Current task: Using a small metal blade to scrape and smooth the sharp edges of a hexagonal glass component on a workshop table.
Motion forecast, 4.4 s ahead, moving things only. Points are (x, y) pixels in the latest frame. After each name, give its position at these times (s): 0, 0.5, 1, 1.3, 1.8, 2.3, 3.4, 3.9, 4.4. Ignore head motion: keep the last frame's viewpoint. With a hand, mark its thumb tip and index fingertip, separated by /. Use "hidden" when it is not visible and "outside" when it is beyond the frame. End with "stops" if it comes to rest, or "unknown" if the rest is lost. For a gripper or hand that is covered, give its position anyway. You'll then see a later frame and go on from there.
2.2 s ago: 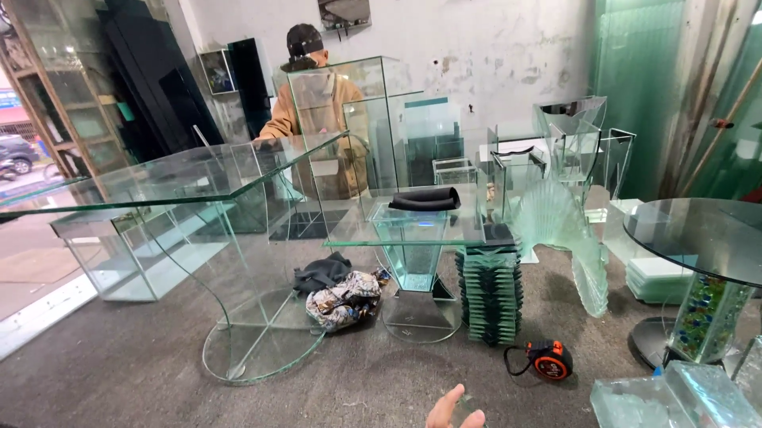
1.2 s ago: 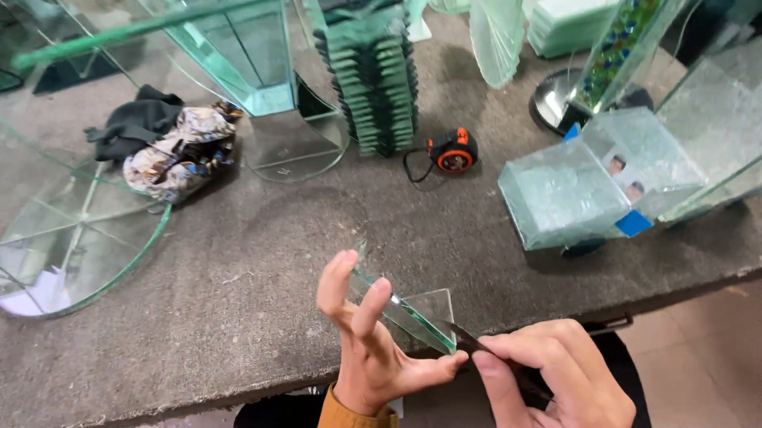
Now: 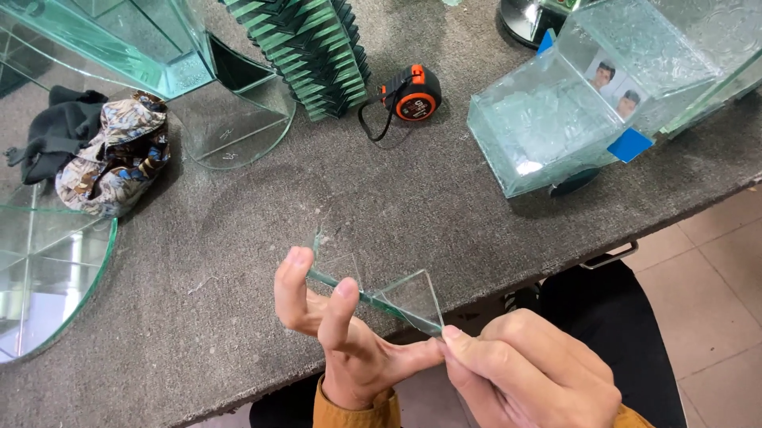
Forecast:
small metal blade: (426, 327) (418, 330) (421, 329) (439, 339) (415, 330) (437, 337) (426, 338) (413, 334) (433, 343)
left hand: (437, 327)/(351, 285) (455, 336)/(352, 289) (459, 341)/(348, 290) (448, 341)/(344, 289) (443, 334)/(349, 291) (459, 337)/(351, 290) stops
right hand: (449, 325)/(450, 342) (444, 329)/(445, 354) (449, 332)/(445, 347) (455, 334)/(463, 351) (445, 330)/(440, 348) (456, 330)/(463, 356) (453, 335)/(452, 357) (448, 334)/(439, 352) (456, 342)/(462, 366)

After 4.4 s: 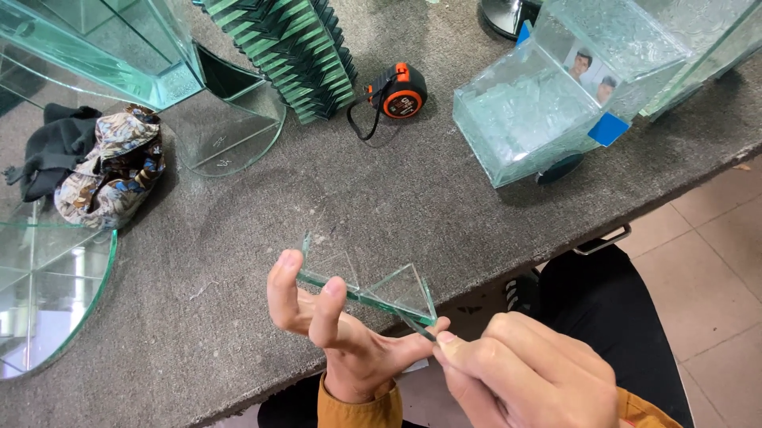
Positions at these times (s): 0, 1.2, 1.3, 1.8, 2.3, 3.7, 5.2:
small metal blade: (423, 331) (413, 323) (418, 322) (414, 322) (413, 318) (426, 327) (421, 327)
right hand: (445, 328)/(452, 351) (441, 326)/(442, 339) (443, 324)/(447, 339) (439, 327)/(443, 341) (439, 326)/(440, 341) (445, 326)/(460, 349) (441, 330)/(455, 341)

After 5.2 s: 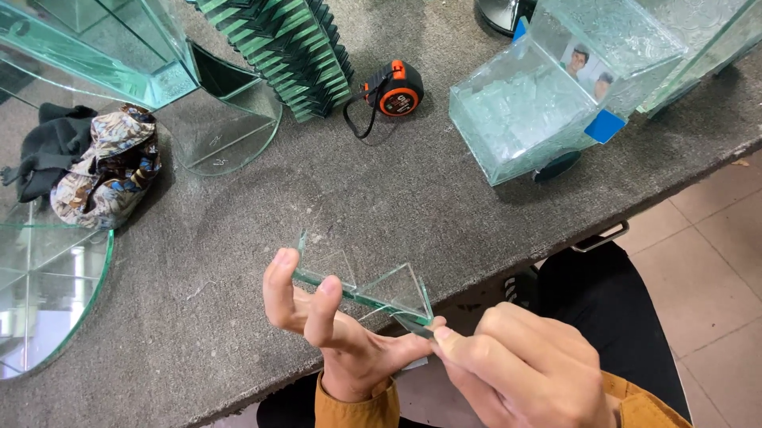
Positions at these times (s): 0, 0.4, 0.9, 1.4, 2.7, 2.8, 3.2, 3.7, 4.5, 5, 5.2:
small metal blade: (417, 327) (436, 332) (443, 334) (447, 334) (429, 311) (425, 309) (418, 308) (438, 307) (441, 310) (441, 308) (449, 303)
left hand: (444, 331)/(339, 287) (439, 320)/(336, 286) (439, 323)/(337, 286) (440, 322)/(336, 288) (442, 317)/(333, 281) (442, 323)/(332, 280) (442, 325)/(334, 280) (444, 314)/(336, 280) (442, 323)/(339, 280) stops
right hand: (437, 330)/(451, 340) (451, 329)/(466, 352) (463, 338)/(473, 351) (468, 336)/(479, 353) (452, 308)/(458, 321) (449, 306)/(455, 325) (438, 306)/(445, 328) (463, 302)/(469, 321) (462, 300)/(471, 318) (467, 298)/(472, 317) (473, 291)/(479, 309)

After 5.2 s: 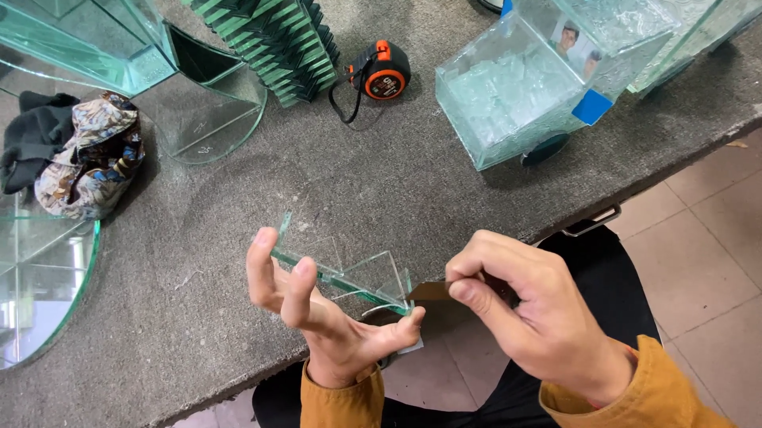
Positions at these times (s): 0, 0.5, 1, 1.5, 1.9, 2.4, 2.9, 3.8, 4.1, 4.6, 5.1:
polygonal clear glass piece: (342, 284) (343, 282) (342, 286) (342, 285) (343, 284) (341, 285) (340, 284) (341, 285) (341, 284) (340, 287) (327, 287)
small metal blade: (430, 291) (431, 292) (396, 288) (396, 282) (392, 290) (394, 289) (419, 298) (416, 317) (419, 321) (426, 304) (435, 302)
left hand: (423, 309)/(313, 266) (424, 310)/(315, 265) (424, 310)/(313, 268) (425, 311)/(314, 268) (423, 316)/(316, 269) (423, 315)/(315, 271) (421, 317)/(313, 268) (415, 333)/(314, 265) (417, 335)/(313, 266) (416, 317)/(313, 267) (408, 305)/(280, 277)
right hand: (454, 279)/(460, 296) (454, 278)/(463, 299) (418, 282)/(427, 297) (422, 278)/(430, 296) (415, 282)/(424, 297) (420, 281)/(430, 300) (441, 290)/(453, 306) (435, 300)/(449, 314) (440, 303)/(446, 314) (448, 293)/(456, 308) (458, 296)/(469, 315)

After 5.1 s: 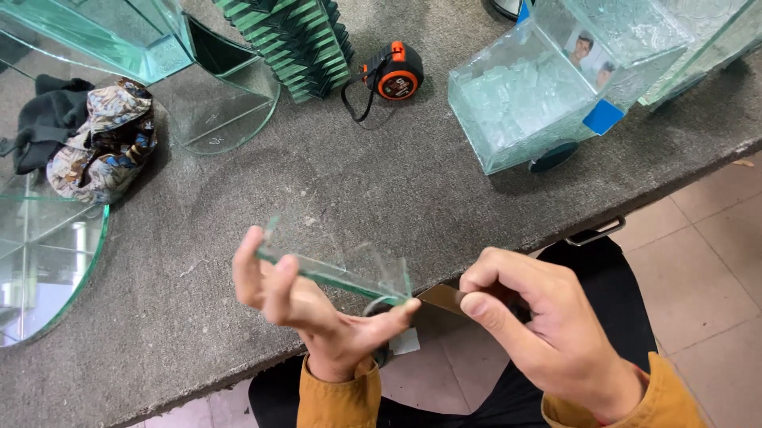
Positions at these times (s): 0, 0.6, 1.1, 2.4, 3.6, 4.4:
polygonal clear glass piece: (337, 276) (273, 306) (259, 292) (237, 306) (248, 303) (246, 307)
small metal blade: (442, 297) (341, 335) (367, 284) (302, 290) (293, 287) (303, 295)
left hand: (415, 298)/(293, 262) (291, 318)/(258, 306) (247, 297)/(267, 286) (229, 298)/(258, 290) stops
right hand: (465, 292)/(474, 312) (355, 329)/(366, 345) (382, 280)/(391, 293) (356, 294)/(330, 283) (354, 280)/(328, 272) (360, 293)/(333, 287)

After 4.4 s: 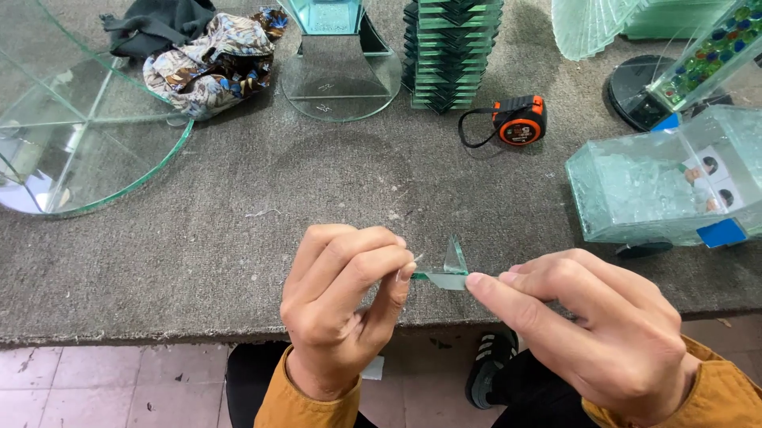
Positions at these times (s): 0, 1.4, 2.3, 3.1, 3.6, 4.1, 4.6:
polygonal clear glass piece: (405, 272) (384, 289) (395, 313) (420, 307) (446, 303) outside outside
small metal blade: (448, 282) (429, 318) (431, 341) (452, 416) outside (670, 423) outside
left hand: (403, 264)/(410, 264) (399, 303)/(371, 277) (399, 373)/(375, 317) (440, 351)/(391, 259) (514, 365)/(394, 239) outside/(464, 390) (362, 413)/(489, 336)
right hand: (523, 300)/(478, 285) (449, 314)/(444, 321) (449, 337)/(448, 344) (478, 407)/(474, 414) outside outside/(671, 425) outside

